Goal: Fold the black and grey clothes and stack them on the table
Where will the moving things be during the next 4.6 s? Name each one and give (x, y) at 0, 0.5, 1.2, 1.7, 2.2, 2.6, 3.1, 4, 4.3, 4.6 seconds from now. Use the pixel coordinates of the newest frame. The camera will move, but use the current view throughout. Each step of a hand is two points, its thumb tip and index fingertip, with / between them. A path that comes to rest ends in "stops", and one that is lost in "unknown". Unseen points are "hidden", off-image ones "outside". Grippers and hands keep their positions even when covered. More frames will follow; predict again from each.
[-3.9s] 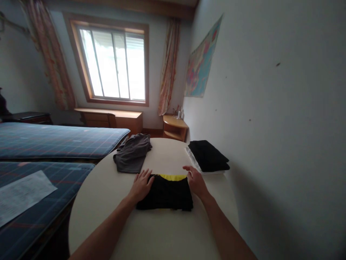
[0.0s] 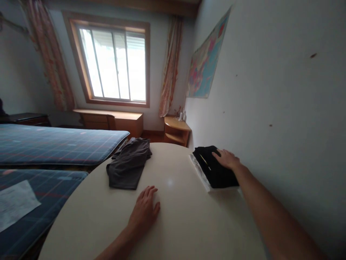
grey T-shirt with black lettering: (130, 163) (130, 163) (133, 166) (152, 199) (162, 197) (159, 196) (164, 191) (160, 185) (161, 181) (158, 187)
left hand: (155, 203)/(157, 191) (156, 202)/(159, 192) (141, 194)/(146, 191) (154, 199)/(159, 189) (167, 219)/(171, 211) (131, 186)/(129, 176) (144, 203)/(140, 184) (128, 186)/(131, 178) (137, 196)/(141, 189) (119, 181)/(124, 179)
right hand: (212, 153)/(217, 150) (197, 161)/(200, 156) (170, 199)/(170, 190) (167, 207)/(168, 190) (193, 183)/(190, 177) (167, 212)/(169, 198) (189, 184)/(188, 181) (189, 188)/(187, 179) (183, 190)/(183, 179) (183, 189)/(185, 177)

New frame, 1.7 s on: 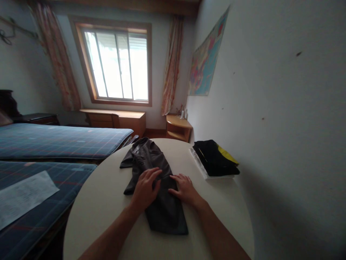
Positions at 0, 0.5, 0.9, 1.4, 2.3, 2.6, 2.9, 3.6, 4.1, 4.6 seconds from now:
grey T-shirt with black lettering: (156, 182) (164, 181) (162, 182) (166, 177) (162, 172) (163, 169) (160, 173) (160, 176) (163, 189) (163, 202)
left hand: (158, 181)/(162, 174) (168, 196)/(172, 191) (138, 172)/(136, 164) (149, 187)/(146, 171) (136, 171)/(137, 165) (143, 180)/(146, 175) (128, 167)/(132, 166) (141, 180)/(144, 168) (140, 171)/(139, 165) (147, 179)/(143, 188)
right hand: (169, 190)/(170, 177) (192, 170)/(190, 166) (169, 193)/(171, 183) (188, 170)/(188, 168) (188, 174)/(187, 167) (183, 177)/(183, 167) (183, 176)/(185, 166) (184, 176)/(182, 175) (167, 195)/(169, 199) (177, 183)/(180, 189)

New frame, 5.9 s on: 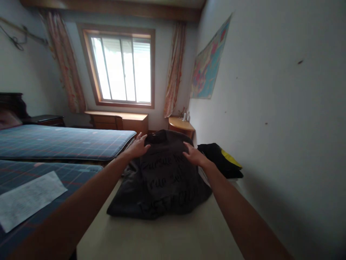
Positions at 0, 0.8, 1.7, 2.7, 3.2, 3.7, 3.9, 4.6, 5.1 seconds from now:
grey T-shirt with black lettering: (163, 176) (160, 174) (159, 167) (162, 169) (161, 169) (160, 178) (167, 207) stops
left hand: (149, 145)/(147, 135) (137, 178)/(137, 178) (132, 170)/(135, 170) (130, 179)/(134, 176) (140, 190)/(139, 184) (130, 212)/(128, 210) (141, 205)/(140, 208) (147, 217)/(152, 207) (136, 176)/(132, 167)
right hand: (184, 152)/(184, 142) (195, 178)/(190, 176) (196, 162)/(194, 160) (198, 181)/(195, 180) (199, 161)/(200, 161) (211, 172)/(209, 173) (209, 196)/(216, 208) (206, 242)/(202, 239) (183, 204)/(179, 192)

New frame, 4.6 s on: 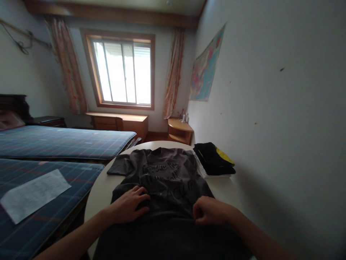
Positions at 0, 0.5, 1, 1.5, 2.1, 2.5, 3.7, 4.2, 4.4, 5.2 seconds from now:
grey T-shirt with black lettering: (165, 199) (164, 200) (160, 191) (159, 180) (158, 187) (156, 192) (158, 190) (156, 193) stops
left hand: (147, 206)/(152, 198) (137, 172)/(133, 164) (133, 164)/(128, 160) (141, 157)/(137, 154) (140, 171)/(135, 164) (138, 177)/(132, 169) (150, 183)/(147, 172) (151, 189)/(148, 176) (150, 194)/(147, 180) (152, 196)/(157, 182)
right hand: (199, 227)/(196, 225) (180, 195)/(176, 185) (170, 179)/(173, 170) (169, 168)/(173, 161) (170, 176)/(174, 166) (168, 183)/(172, 172) (174, 178)/(172, 176) (163, 208)/(160, 190) (160, 220)/(158, 196) (162, 225)/(156, 204)

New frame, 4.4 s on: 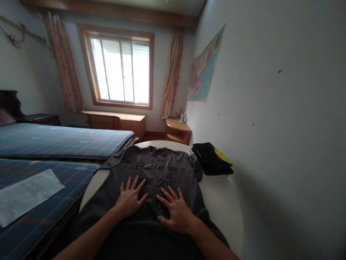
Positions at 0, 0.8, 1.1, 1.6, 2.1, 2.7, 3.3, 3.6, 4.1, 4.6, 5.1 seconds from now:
left hand: (147, 195)/(145, 180) (150, 197)/(154, 183) (148, 211)/(153, 193) (160, 180)/(160, 171) (156, 178)/(155, 169) (156, 179)/(157, 171) (161, 183)/(163, 174) (168, 189)/(170, 177) (165, 180)/(166, 170) (179, 162)/(181, 159) (185, 157)/(186, 157)
right hand: (158, 222)/(156, 196) (159, 227)/(153, 205) (158, 259)/(145, 227) (150, 253)/(139, 230) (193, 171)/(195, 164) (188, 169)/(188, 163) (200, 163)/(200, 157) (195, 165)/(193, 155) (180, 180)/(181, 171) (183, 175)/(182, 173) (187, 172)/(183, 171)

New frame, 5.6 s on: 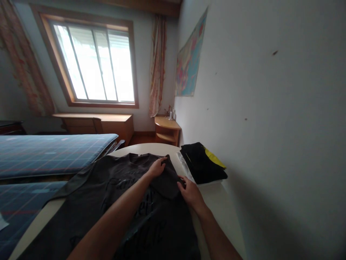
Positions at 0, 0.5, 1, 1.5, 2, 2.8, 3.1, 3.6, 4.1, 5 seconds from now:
grey T-shirt with black lettering: (125, 222) (124, 223) (125, 222) (125, 224) (126, 224) (129, 223) (131, 223) (135, 221) (135, 221) (131, 220)
left hand: (164, 164)/(166, 158) (159, 162)/(162, 157) (158, 158)/(159, 157) (167, 164)/(167, 154) (154, 167)/(156, 161) (148, 193)/(149, 180) (147, 193)/(149, 180) (142, 189)/(142, 176) (142, 191)/(143, 178) (141, 190)/(139, 178)
right hand: (180, 181)/(177, 175) (180, 187)/(174, 177) (183, 184)/(176, 176) (185, 187)/(177, 181) (174, 193)/(169, 181) (170, 175)/(169, 171) (171, 161)/(167, 156) (171, 159)/(171, 154) (150, 163)/(155, 159) (178, 177)/(176, 174)

